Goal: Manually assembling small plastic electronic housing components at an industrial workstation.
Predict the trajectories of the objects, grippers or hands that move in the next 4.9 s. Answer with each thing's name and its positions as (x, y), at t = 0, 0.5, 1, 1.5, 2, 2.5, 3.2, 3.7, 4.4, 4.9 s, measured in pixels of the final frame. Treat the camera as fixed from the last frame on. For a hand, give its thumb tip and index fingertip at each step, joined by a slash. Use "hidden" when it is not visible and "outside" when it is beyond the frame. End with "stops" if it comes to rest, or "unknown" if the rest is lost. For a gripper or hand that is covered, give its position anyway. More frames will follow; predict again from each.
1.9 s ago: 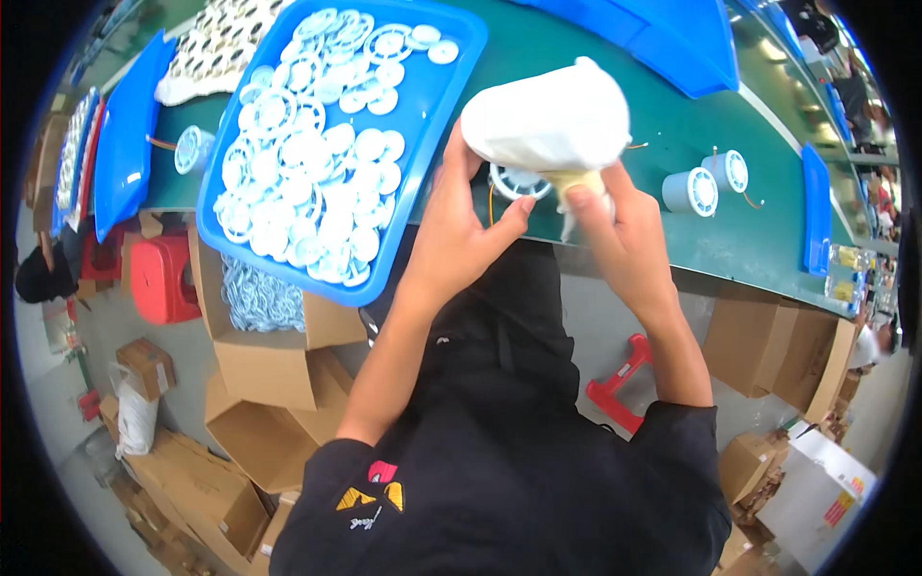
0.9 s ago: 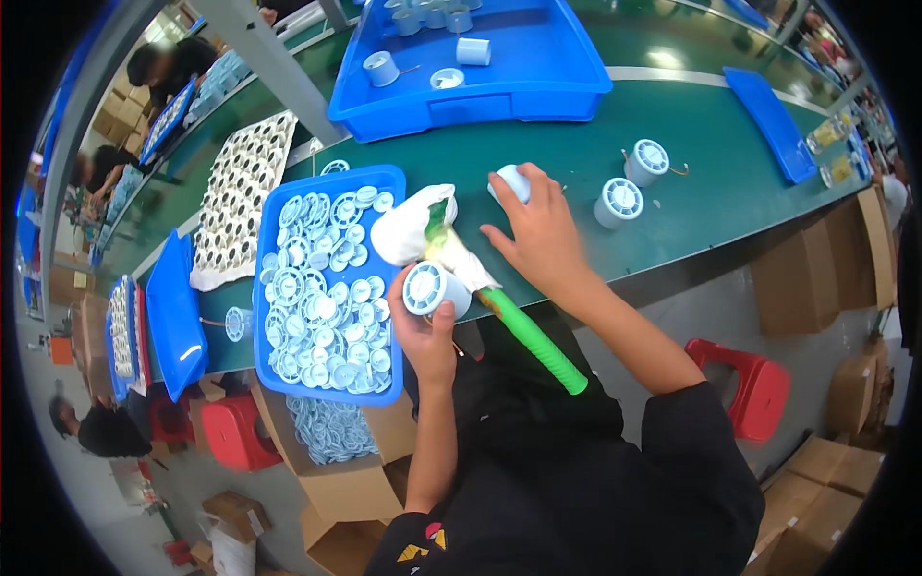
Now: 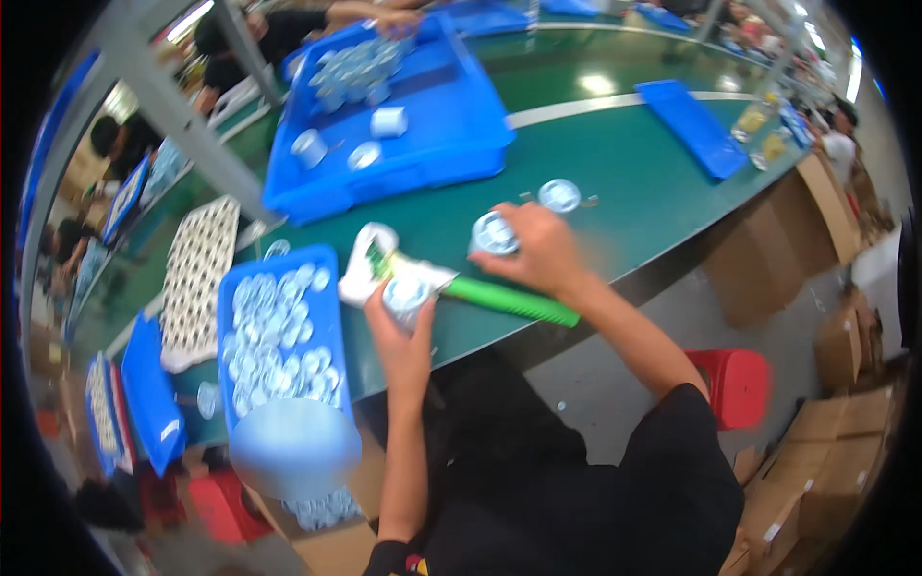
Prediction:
light blue cylindrical housing: (406, 298) (405, 306) (374, 215) (353, 140) (401, 151) stops
light blue cylindrical housing: (496, 233) (416, 118) (425, 131) (436, 146) (436, 146) (436, 146) (436, 146) (436, 146) (441, 143) (503, 73)
light blue cylindrical housing: (559, 197) (552, 198) (545, 200) (539, 201) (543, 201) (538, 158) (467, 121) hidden hidden (482, 145)
left hand: (430, 302)/(390, 281) (420, 310)/(386, 286) (387, 288)/(348, 261) (360, 140)/(332, 127) (397, 133)/(383, 146) (401, 237)/(402, 230) (433, 328)/(429, 322) (439, 332)/(434, 322) stops
right hand: (479, 255)/(499, 208) (410, 136)/(421, 109) (410, 147)/(427, 130) (524, 228)/(534, 183) (521, 222)/(541, 181) (518, 174)/(544, 135) (466, 134)/(455, 111) (428, 133)/(446, 123) (442, 164)/(452, 137) (495, 93)/(516, 62)

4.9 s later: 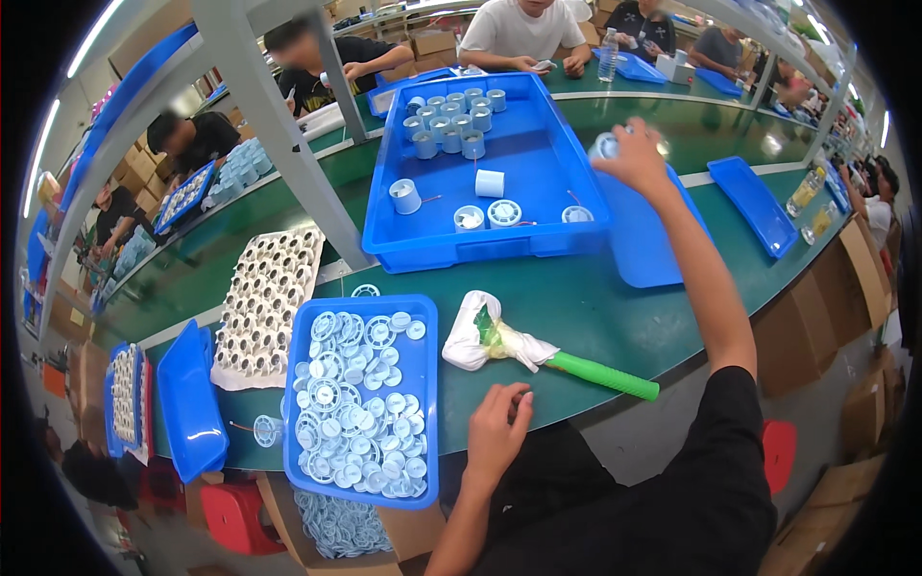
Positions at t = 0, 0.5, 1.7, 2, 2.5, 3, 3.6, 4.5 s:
light blue cylindrical housing: (504, 215) (504, 215) (485, 202) (475, 204) (579, 123) (632, 187) stops
light blue cylindrical housing: (606, 148) (629, 218) stops
light blue cylindrical housing: (490, 184) (490, 184) (490, 184) (490, 184) (490, 184) (490, 184) (486, 178) (480, 168)
left hand: (531, 397)/(527, 387) (531, 397)/(528, 388) (529, 393)/(525, 386) (528, 393)/(524, 387) (527, 392)/(523, 385) (528, 395)/(525, 389) (520, 402)/(520, 394) (540, 473)/(534, 478)
right hand: (594, 166)/(613, 136) (608, 198)/(621, 164) (477, 225)/(493, 195) (475, 223)/(482, 187) (567, 143)/(586, 113) (626, 200)/(639, 177) (475, 180)/(470, 163) (484, 165)/(494, 161)

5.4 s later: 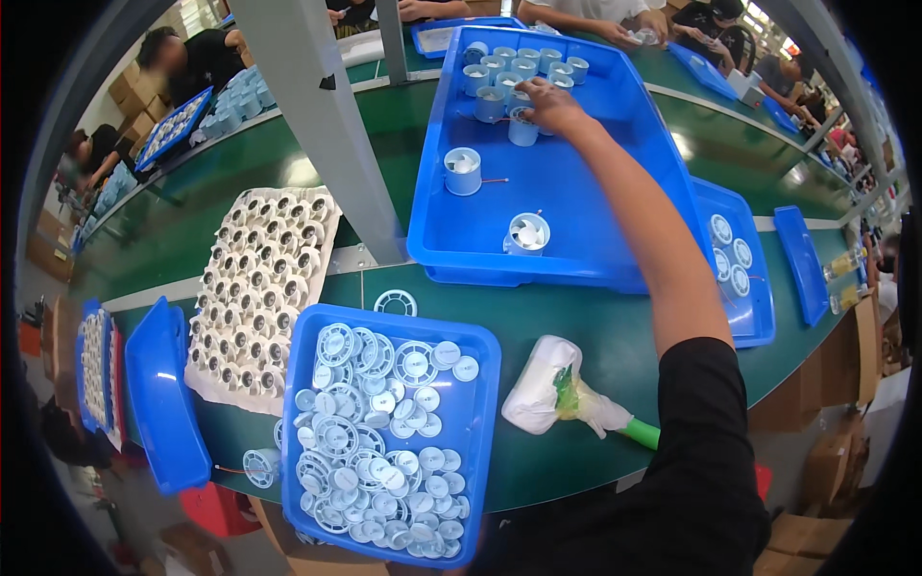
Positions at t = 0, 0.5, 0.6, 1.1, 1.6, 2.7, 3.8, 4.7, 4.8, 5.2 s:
light blue cylindrical housing with wire: hidden hidden hidden hidden hidden hidden (778, 340) (623, 323) (624, 319) (573, 410)
light blue cylindrical housing with wire: hidden hidden hidden hidden hidden hidden (728, 397) (678, 389) (683, 388) (652, 383)
light blue cylindrical housing with wire: hidden hidden hidden hidden hidden hidden (733, 452) (657, 431) (662, 427) (639, 421)
left hand: (467, 462)/(461, 461) (477, 444)/(469, 442) (484, 431)/(476, 430) (483, 424)/(474, 421) (481, 453)/(470, 449) (477, 479)/(467, 476) (576, 370)/(581, 348) (619, 337)/(604, 295) (626, 331)/(611, 287) (569, 406)/(553, 376)
right hand: (522, 117)/(516, 88) (507, 117)/(507, 87) (499, 117)/(497, 98) (504, 110)/(502, 101) (505, 124)/(503, 116) (485, 138)/(483, 128) (717, 416)/(722, 398) (658, 418)/(666, 386) (660, 419)/(666, 388) (645, 409)/(631, 381)

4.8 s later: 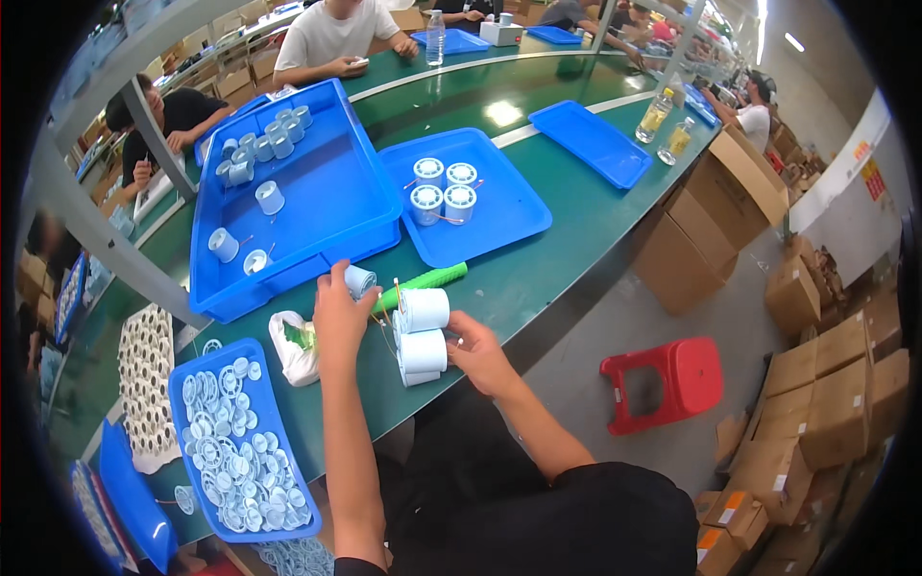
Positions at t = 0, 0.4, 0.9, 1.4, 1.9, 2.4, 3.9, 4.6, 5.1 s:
light blue cylindrical housing with wire: (359, 282) (318, 363) (335, 383) (340, 394) (344, 384) (343, 386) (308, 396) stops
light blue cylindrical housing with wire: hidden (386, 393) (394, 394) (397, 381) (407, 375) (402, 367) stops
light blue cylindrical housing with wire: (424, 310) (387, 319) (397, 318) (386, 329) stops
light blue cylindrical housing with wire: (422, 351) (396, 354) (404, 350) (390, 439) (390, 439) (390, 439) hidden (398, 439) (426, 432)
left hand: (372, 291)/(343, 265) (312, 361)/(300, 346) (327, 382)/(318, 374) (365, 393)/(328, 374) (371, 381)/(330, 365) (372, 383)/(332, 366) (338, 419)/(299, 416) (346, 407)/(350, 404) (343, 417)/(329, 412)
right hand: (435, 347)/(427, 318) (406, 343)/(391, 327) (412, 347)/(403, 330) (387, 387)/(394, 348) (396, 395)/(390, 355) (399, 391)/(414, 358) (373, 424)/(374, 419) (372, 421)/(369, 414) (399, 408)/(397, 403)

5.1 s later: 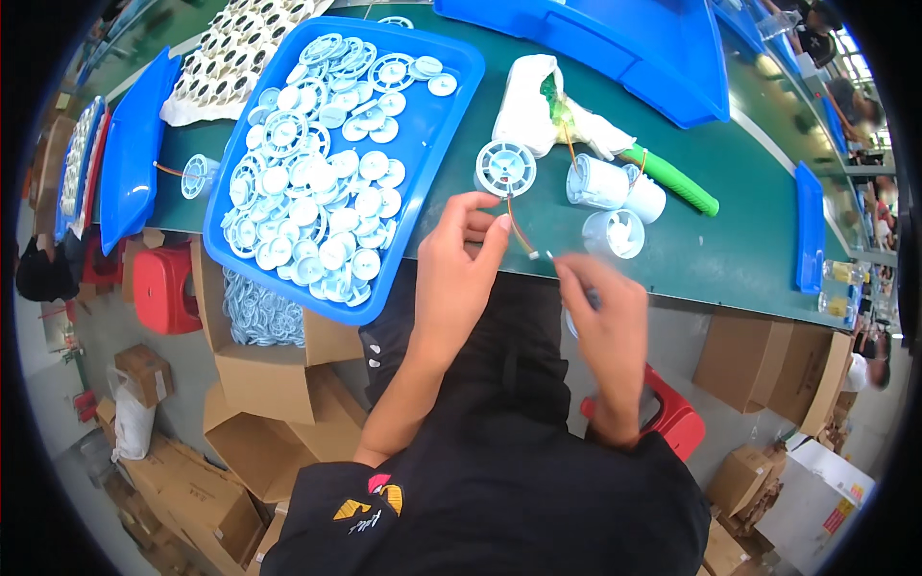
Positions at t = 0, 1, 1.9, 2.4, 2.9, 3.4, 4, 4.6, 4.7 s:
light blue cylindrical housing with wire: (506, 168) (506, 168) (506, 168) (506, 168) (506, 168) (506, 168) (506, 168) (521, 182) (520, 186)
light blue cylindrical housing with wire: (614, 235) (614, 235) (614, 235) (613, 235) (599, 236) (613, 200) stops
light blue cylindrical housing with wire: (596, 183) (598, 181) (592, 166) stops
light blue cylindrical housing with wire: (576, 317) (674, 252) stops
left hand: (511, 224)/(491, 203) (596, 211)/(561, 158) (590, 193)/(604, 153) (582, 283)/(579, 223) (567, 272)/(590, 220) (511, 217)/(480, 152) (519, 287)/(483, 225) (536, 216)/(505, 161) (542, 222)/(502, 162)
right hand: (574, 270)/(574, 262) (611, 260)/(634, 229) (651, 211)/(665, 178) (613, 260)/(622, 252) (571, 274)/(607, 229) (584, 222)/(622, 188) (537, 222)/(543, 188) (400, 192)/(382, 170) (393, 188)/(379, 169)

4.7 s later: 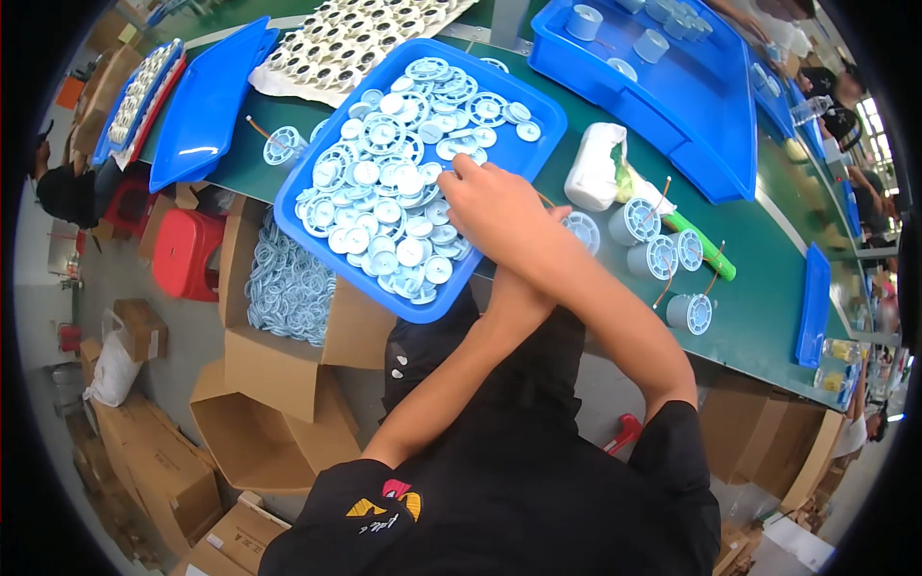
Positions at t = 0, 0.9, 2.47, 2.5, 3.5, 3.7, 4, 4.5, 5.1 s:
light blue cylindrical housing with wire: (579, 233) (568, 246) (566, 249) (566, 249) (599, 227) stops
light blue cylindrical housing with wire: (635, 222) (635, 222) (635, 222) (635, 222) (635, 222) (635, 222) (635, 222) (619, 230) (612, 256)
light blue spoked ring cover: hidden hidden (601, 192) (611, 202) (585, 291) (579, 293) (589, 296) (615, 322) (641, 300)
left hand: (588, 268)/(564, 210) (573, 273)/(557, 222) (573, 278)/(557, 224) (573, 277)/(556, 223) (581, 330)/(577, 279) (596, 326)/(585, 262) (622, 279)/(598, 221) (615, 257)/(609, 205) (614, 283)/(613, 225)
right hand: (465, 213)/(456, 193) (586, 237)/(580, 227) (630, 175)/(619, 178) (639, 188)/(627, 191) (579, 296)/(607, 266) (562, 308)/(596, 274) (574, 319)/(604, 284) (624, 339)/(610, 306) (662, 313)/(639, 291)

